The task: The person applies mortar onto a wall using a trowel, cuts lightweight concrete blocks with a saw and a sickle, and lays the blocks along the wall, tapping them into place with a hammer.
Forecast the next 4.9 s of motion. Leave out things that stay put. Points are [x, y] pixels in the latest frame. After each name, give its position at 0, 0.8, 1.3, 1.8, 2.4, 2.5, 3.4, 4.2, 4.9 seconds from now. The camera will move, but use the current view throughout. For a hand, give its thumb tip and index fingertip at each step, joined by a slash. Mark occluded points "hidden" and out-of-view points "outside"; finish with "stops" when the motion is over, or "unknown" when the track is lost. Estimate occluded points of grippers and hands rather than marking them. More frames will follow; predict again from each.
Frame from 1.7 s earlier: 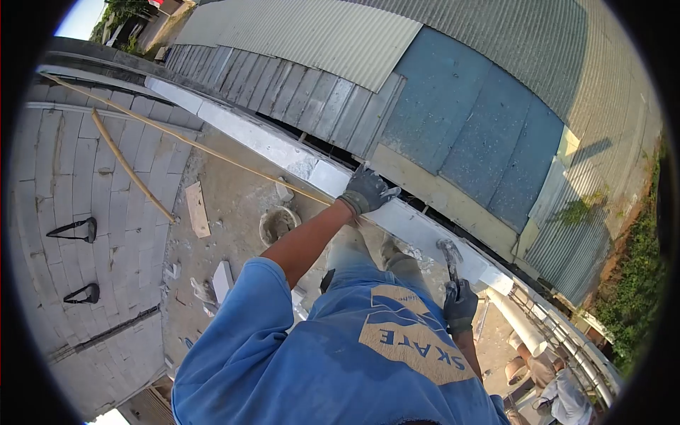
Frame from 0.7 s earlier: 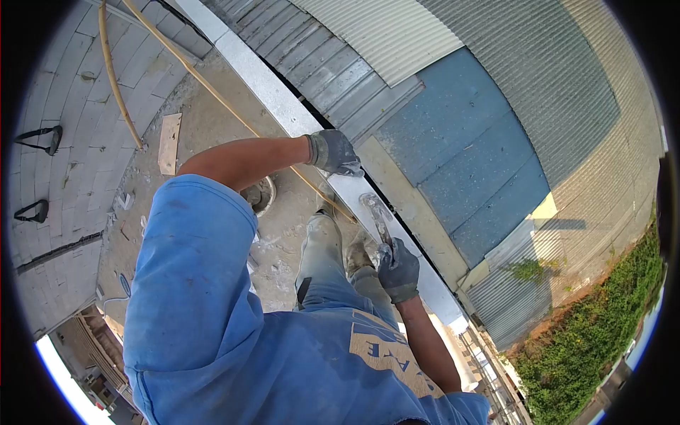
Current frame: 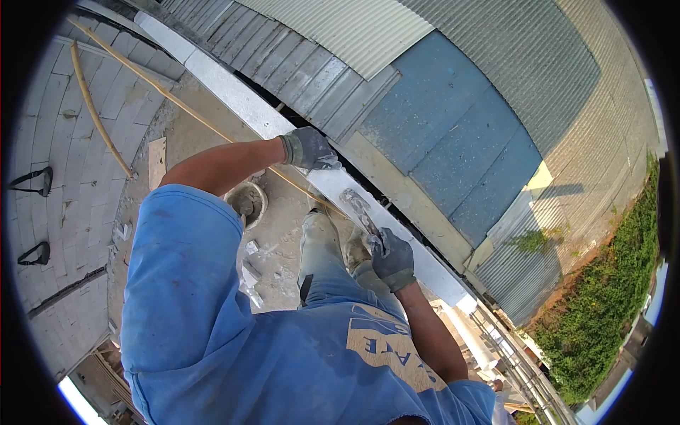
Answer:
claw hammer: [362, 216] [464, 327] [446, 311] [431, 292] [363, 282] [363, 274] [326, 261] [453, 329] [406, 324]
left hand: [329, 167]/[327, 157] [325, 153]/[328, 153] [319, 148]/[327, 148] [327, 163]/[333, 158] [342, 152]/[337, 149] [335, 170]/[337, 159] [326, 166]/[334, 163] stops
right hand: [374, 243]/[378, 236] [446, 341]/[448, 343] [428, 326]/[429, 328] [410, 311]/[411, 313] [347, 300]/[347, 301] [347, 295]/[345, 297] [339, 262]/[331, 254] [444, 329]/[438, 328] [399, 319]/[396, 312]

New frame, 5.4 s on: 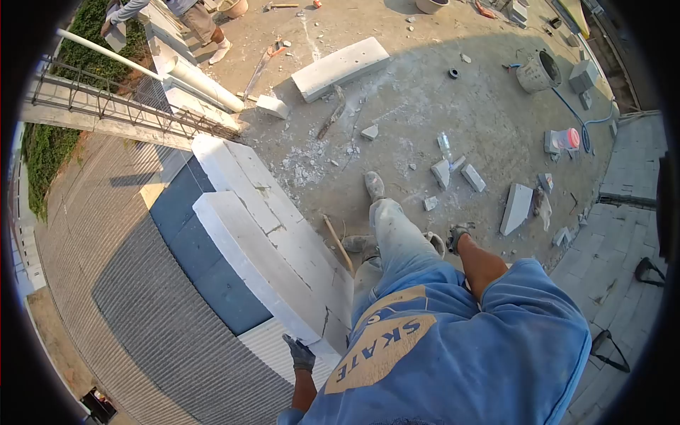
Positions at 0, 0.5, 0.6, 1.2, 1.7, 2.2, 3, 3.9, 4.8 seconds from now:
claw hammer: [460, 228] [443, 190] [430, 181] [344, 294] [345, 312] [340, 279] [451, 198] [444, 165] hidden
left hand: [284, 335]/[301, 325] [295, 330]/[306, 324] [298, 330]/[309, 325] [300, 327]/[306, 318] [300, 329]/[308, 318] [293, 307]/[301, 305] [238, 249]/[245, 240] [332, 213]/[341, 223] [296, 108]/[295, 109]
right hand: [446, 245]/[447, 241] [449, 198]/[449, 205] [436, 187]/[436, 194] [341, 291]/[343, 296] [344, 312]/[349, 318] [344, 280]/[346, 289] [440, 214]/[439, 216] [456, 175]/[457, 178] [317, 50]/[319, 49]

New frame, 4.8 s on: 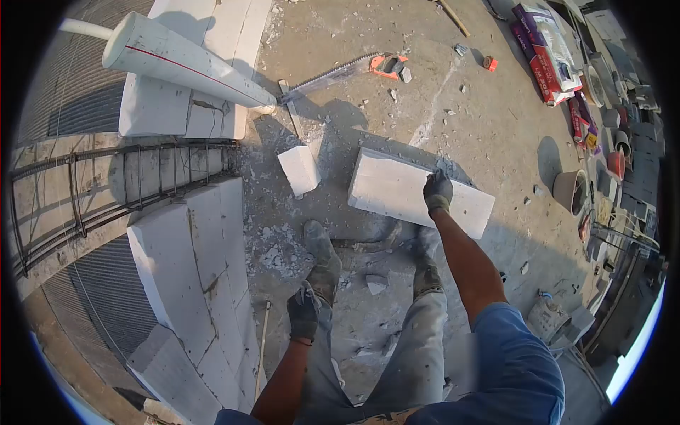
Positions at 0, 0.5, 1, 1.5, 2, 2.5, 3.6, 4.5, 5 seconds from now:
hand saw with orange handle: [348, 72] [338, 82] [400, 152] [298, 394] [186, 352] [167, 329] [173, 317] [165, 325] [247, 367]
left hand: [311, 293]/[309, 288] [322, 267]/[302, 253] [366, 303]/[371, 293] [293, 416]/[286, 401] [220, 392]/[220, 383] [205, 391]/[207, 384] [207, 382]/[212, 374] [204, 385]/[206, 382] [238, 424]/[236, 417]
right hand: [431, 177]/[434, 174] [384, 93]/[383, 75] [441, 153]/[441, 148] [303, 410]/[293, 400] [181, 350]/[181, 343] [167, 329]/[163, 327] [168, 321]/[166, 317] [179, 348]/[170, 339] [224, 378]/[222, 375]

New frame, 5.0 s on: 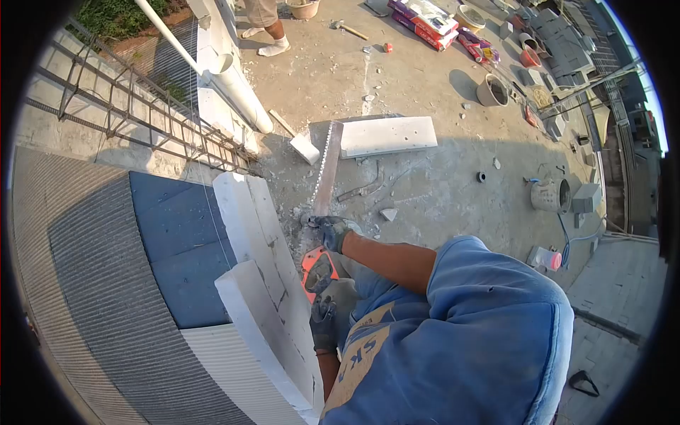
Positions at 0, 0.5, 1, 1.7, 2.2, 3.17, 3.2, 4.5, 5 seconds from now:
hand saw with orange handle: [324, 193] [503, 308] [494, 356] [429, 192] [352, 142] [359, 144] [359, 144] [353, 150] [355, 151]
small white concrete block offcut: [305, 148] [305, 148] [305, 148] [305, 148] [305, 148] [302, 153] [301, 153] [291, 116] [291, 116]
left hand: [333, 307]/[329, 299] [328, 297]/[322, 294] [453, 254]/[453, 254] [324, 187]/[322, 188] [333, 135]/[328, 134] [299, 139]/[289, 146] [307, 140]/[285, 149] [333, 142]/[331, 144] [332, 144]/[328, 143]
right hand: [311, 218]/[308, 218] [496, 303]/[496, 303] [498, 352]/[498, 351] [424, 191]/[423, 189] [340, 140]/[341, 140] [354, 145]/[352, 146] [353, 145]/[351, 147] [337, 150]/[334, 154] [338, 151]/[336, 151]

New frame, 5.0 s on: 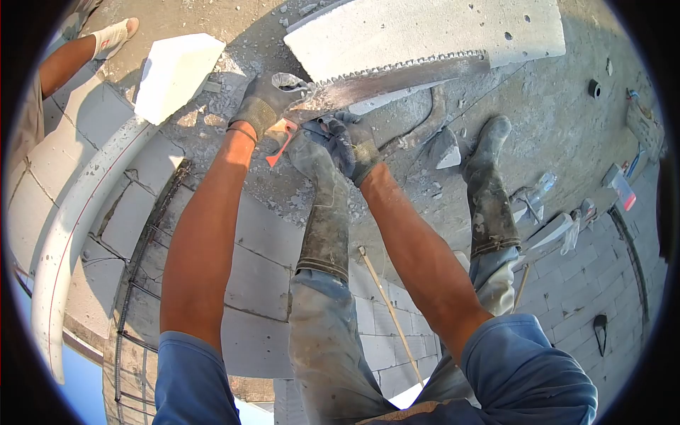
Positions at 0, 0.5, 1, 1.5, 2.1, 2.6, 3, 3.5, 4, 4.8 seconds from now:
hand saw with orange handle: [372, 85] [377, 80] [379, 70] [372, 69] [371, 69] [370, 72] [368, 79] [275, 139] [260, 127] [267, 71]
curved sickle: [425, 127] [425, 127] [433, 132] [503, 66] [482, 42] [477, 17] [475, 13] [512, 119] [500, 51] outside
left hand: [303, 93]/[291, 87] [310, 93]/[296, 90] [311, 98]/[300, 97] [303, 99]/[292, 96] [302, 98]/[290, 95] [302, 96]/[289, 92] [296, 111]/[284, 104] [254, 208]/[258, 204] [264, 148]/[237, 159] [382, 39]/outside
right hand: [327, 119]/[320, 116] [372, 165]/[381, 166] [391, 174]/[398, 176] [523, 150]/[523, 143] [507, 114]/[514, 111] [506, 75]/[511, 77] [507, 78]/[512, 79] [529, 189]/[530, 185] [520, 128]/[520, 128] [503, 34]/[508, 40]

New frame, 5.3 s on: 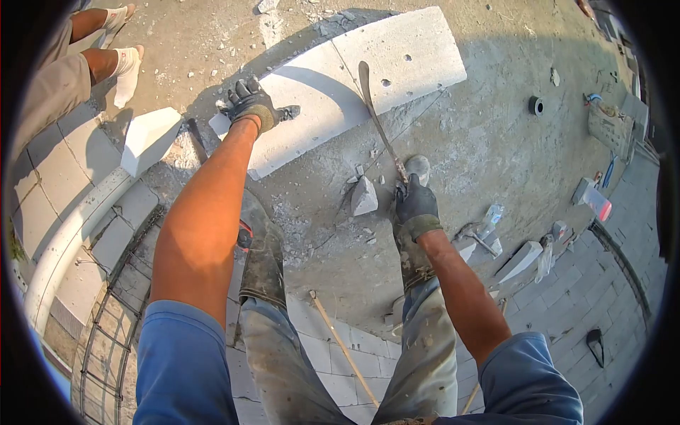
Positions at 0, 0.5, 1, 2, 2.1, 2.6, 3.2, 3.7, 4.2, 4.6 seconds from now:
curved sickle: [377, 122] [355, 34] [351, 61] [502, 37] [497, 39] [529, 55] [407, 38] [353, 82] [366, 93] [379, 94]
long white concrete block: [340, 83] [340, 83] [340, 83] [332, 84] [332, 81] [342, 81] [343, 69] [340, 66] stops
left hand: [292, 111]/[247, 79] [284, 113]/[251, 78] [289, 111]/[250, 78] [225, 181]/[229, 184] [227, 177]/[233, 174] [224, 179]/[228, 170] [217, 150]/[209, 152] [214, 141]/[206, 142] [217, 141]/[210, 147] [216, 143]/[207, 148]
right hand: [399, 186]/[409, 184] [359, 91]/[373, 89] [374, 125]/[382, 122] [469, 87]/[470, 84] [469, 83]/[467, 80] [488, 92]/[485, 89] [425, 145]/[437, 140] [389, 157]/[404, 146] [401, 169]/[418, 160] [401, 169]/[410, 160]

